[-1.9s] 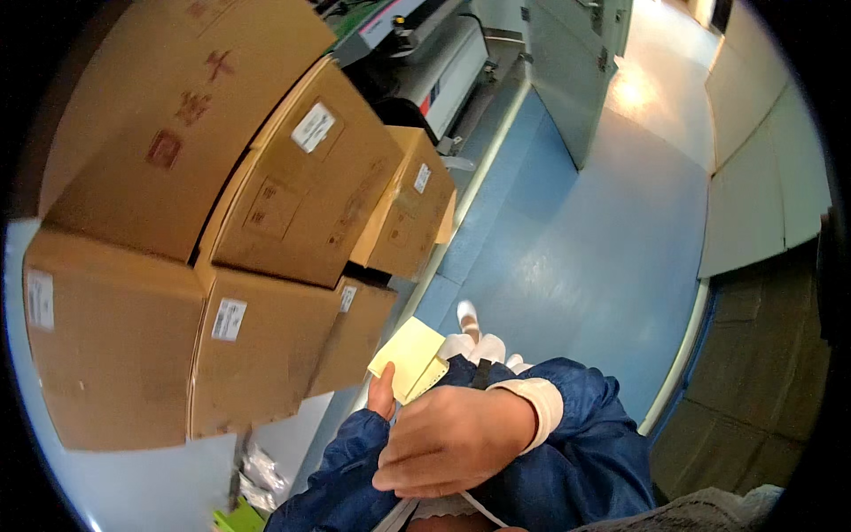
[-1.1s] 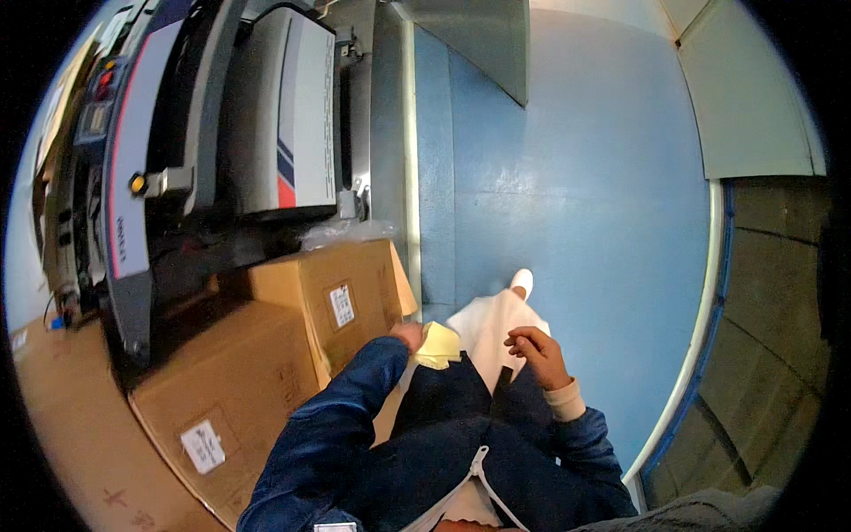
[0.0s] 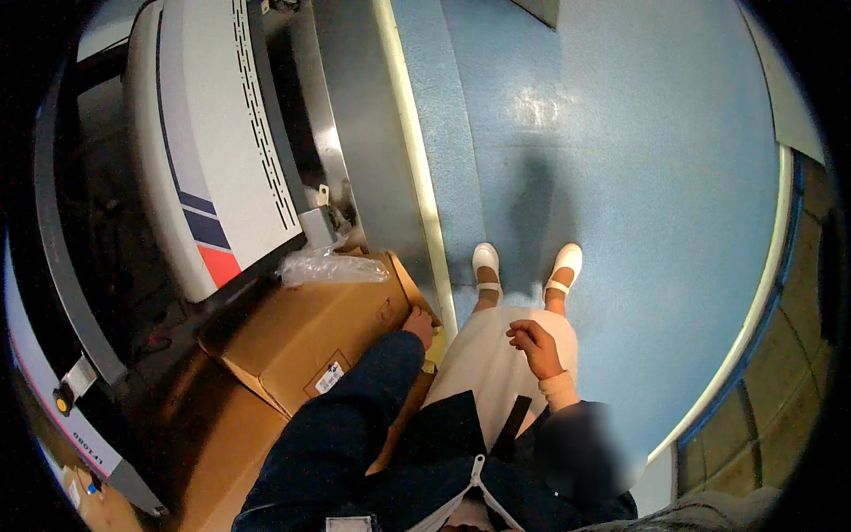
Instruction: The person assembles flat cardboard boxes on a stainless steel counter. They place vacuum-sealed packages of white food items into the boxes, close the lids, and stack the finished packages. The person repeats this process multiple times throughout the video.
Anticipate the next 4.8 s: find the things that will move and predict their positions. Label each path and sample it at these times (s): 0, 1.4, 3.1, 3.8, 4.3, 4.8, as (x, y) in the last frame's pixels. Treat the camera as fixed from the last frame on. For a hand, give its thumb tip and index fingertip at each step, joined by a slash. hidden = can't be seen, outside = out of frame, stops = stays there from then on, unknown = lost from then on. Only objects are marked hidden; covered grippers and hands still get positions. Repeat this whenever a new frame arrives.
folded yellow paper slips: (435, 350) (441, 368) (440, 374) (439, 372) (433, 358) (470, 327)
stack of flat cardboard box blanks: (415, 295) (419, 283) (406, 288) (467, 274) (614, 237) (606, 250)
left hand: (427, 334)/(425, 327) (431, 354)/(427, 350) (430, 363)/(428, 360) (428, 360)/(423, 355) (423, 345)/(419, 341) (451, 324)/(452, 326)
right hand: (518, 334)/(512, 327) (440, 303)/(437, 297) (428, 317)/(423, 308) (517, 272)/(510, 257) (661, 280)/(663, 260) (625, 271)/(637, 246)

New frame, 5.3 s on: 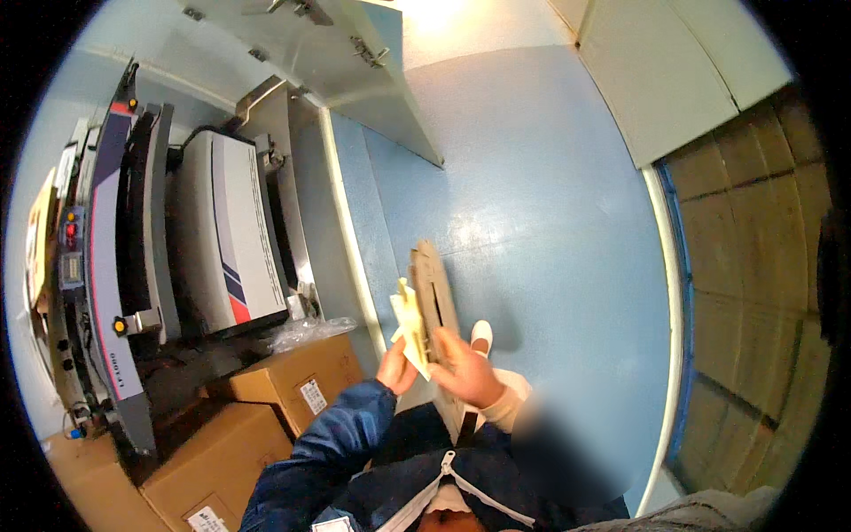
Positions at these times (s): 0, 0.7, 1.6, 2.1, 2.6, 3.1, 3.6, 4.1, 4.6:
folded yellow paper slips: (410, 326) (383, 342) (541, 423) (621, 493) outside outside outside outside outside
stack of flat cardboard box blanks: (436, 326) (487, 349) (542, 442) (604, 499) outside outside outside outside outside
left hand: (408, 332)/(425, 326) (432, 346)/(453, 345) (541, 423)/(549, 431) (608, 487)/(607, 491) (647, 531)/outside outside outside outside outside
right hand: (434, 364)/(443, 331) (410, 404)/(430, 377) (554, 475)/(564, 438) (603, 517)/(617, 497) outside outside outside outside outside

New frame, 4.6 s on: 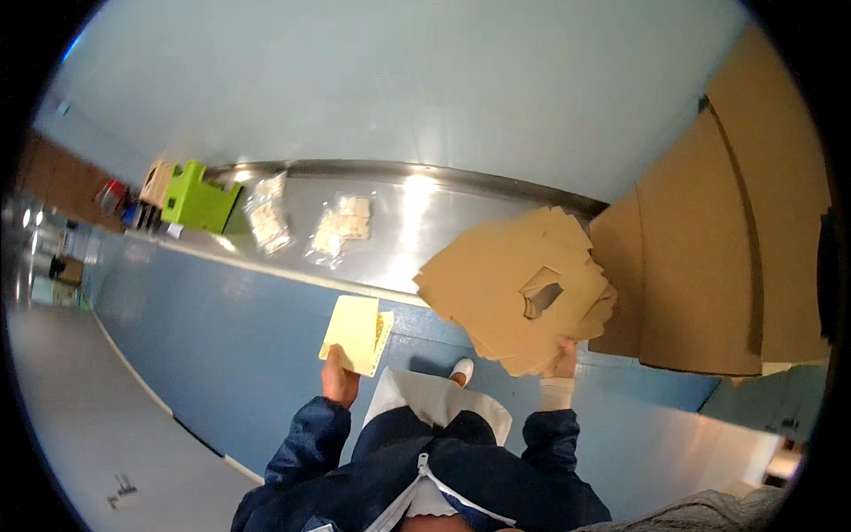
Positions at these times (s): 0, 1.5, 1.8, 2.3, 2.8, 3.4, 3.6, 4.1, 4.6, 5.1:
folded yellow paper slips: (356, 334) (391, 252) stops
stack of flat cardboard box blanks: (516, 286) (479, 288) stops
left hand: (333, 346)/(347, 336) (437, 256)/(429, 243) (447, 254)/(444, 241) (438, 256)/(445, 245) (441, 285)/(443, 279) (456, 289)/(460, 283) (456, 290)/(460, 283) (459, 235)/(453, 225) (462, 227)/(462, 222) (468, 243)/(470, 237)
right hand: (558, 340)/(556, 322) (530, 279)/(545, 273) (522, 279)/(533, 267) (524, 281)/(527, 268) (496, 314)/(497, 309) (488, 307)/(488, 303) (484, 306)/(485, 303) (529, 254)/(532, 246) (531, 254)/(533, 248) (508, 262)/(518, 258)

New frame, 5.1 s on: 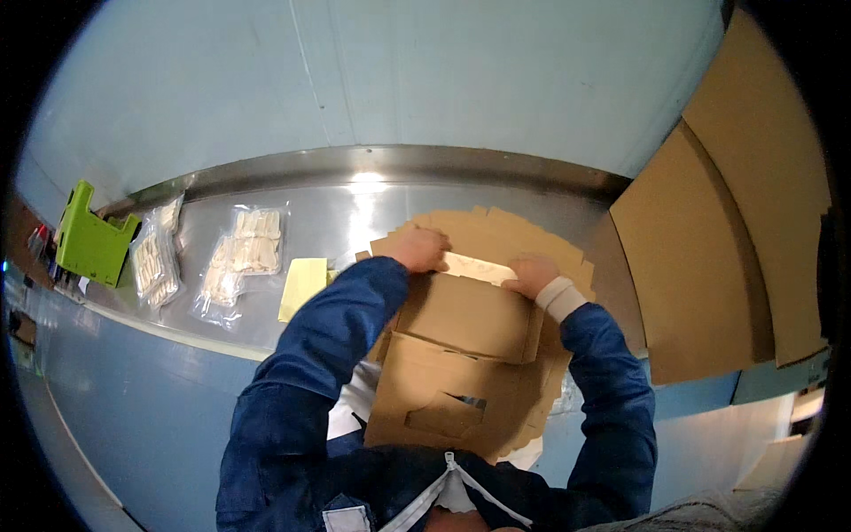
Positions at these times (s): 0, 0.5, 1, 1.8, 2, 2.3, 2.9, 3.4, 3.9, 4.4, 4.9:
printed cardboard box with window: (460, 348) (466, 339) (465, 331) (451, 358) (451, 358) (451, 358) (462, 345) stops
sealed clear pack of white slices: (257, 241) (257, 241) (252, 225) (457, 317) (488, 270) (489, 264) (476, 295) stops
left hand: (441, 260)/(442, 250) (335, 248)/(333, 250) (238, 237)/(243, 238) (386, 217)/(398, 228) (380, 253)/(405, 262) (417, 275)/(433, 282) (419, 272)/(417, 267) (424, 269)/(413, 238) (431, 275)/(430, 247) (437, 241)/(434, 248) (432, 269)/(429, 277)
right hand: (507, 281)/(518, 273) (513, 273)/(522, 267) (511, 270)/(521, 264) (489, 231)/(480, 225) (568, 231)/(554, 226) (572, 264)/(562, 258) (537, 309)/(544, 286) (534, 302)/(543, 283) (532, 302)/(536, 287) (530, 305)/(530, 296) (529, 308)/(528, 299)

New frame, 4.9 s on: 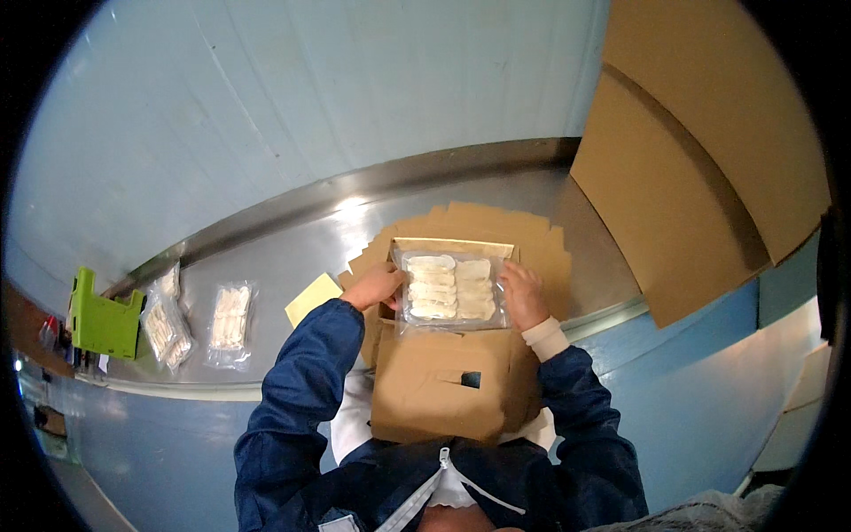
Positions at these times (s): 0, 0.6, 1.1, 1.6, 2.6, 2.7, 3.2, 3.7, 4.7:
printed cardboard box with window: (447, 334) (447, 334) (447, 334) (448, 339) (445, 338) (451, 339) (449, 314) (449, 309) (456, 317)
sealed clear pack of white slices: (451, 289) (448, 279) (460, 271) (458, 294) (442, 292) (442, 292) (435, 260) (443, 300) (461, 316)
left hand: (403, 273)/(404, 281) (391, 263)/(391, 261) (399, 292)/(403, 281) (408, 280)/(404, 273) (392, 321)/(390, 293) (388, 338)/(390, 307) (382, 320)/(388, 286) (391, 347)/(393, 318) (425, 294)/(409, 271)
right hand: (505, 284)/(503, 276) (509, 284)/(507, 273) (517, 237)/(507, 231) (496, 251)/(503, 241) (502, 284)/(515, 264) (518, 299)/(521, 280) (498, 258)/(501, 241) (522, 342)/(520, 310) (470, 290)/(485, 260)

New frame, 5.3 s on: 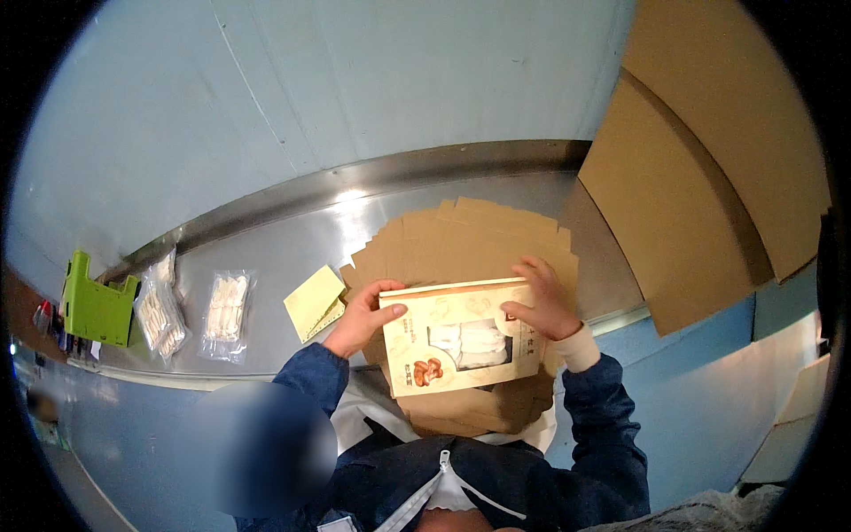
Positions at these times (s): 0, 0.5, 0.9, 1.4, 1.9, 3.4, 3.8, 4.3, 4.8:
printed cardboard box with window: (461, 338) (454, 324) (431, 325) (429, 321) (293, 252) (282, 266) stops
printed cardboard box with window: hidden hidden hidden hidden (469, 315) (465, 321) (458, 327) (449, 326) (449, 328)
sealed clear pack of white slices: (471, 343) hidden hidden hidden (294, 258) (279, 258) stops
small cardboard strip: hidden hidden hidden hidden (615, 276) (597, 282) stops
left hand: (404, 307)/(404, 287) (390, 346)/(375, 303) (380, 365)/(387, 338) (406, 369)/(413, 356) (245, 306)/(236, 298) (412, 281)/(398, 257) (380, 340)/(395, 325) (417, 334)/(418, 325) (418, 335)/(420, 326)
right hand: (506, 308)/(514, 274) (518, 337)/(537, 294) (503, 338)/(503, 306) (417, 345)/(415, 335) (616, 278)/(616, 277) (517, 298)/(522, 276) (530, 352)/(521, 345) (484, 340)/(481, 335) (482, 339)/(482, 335)

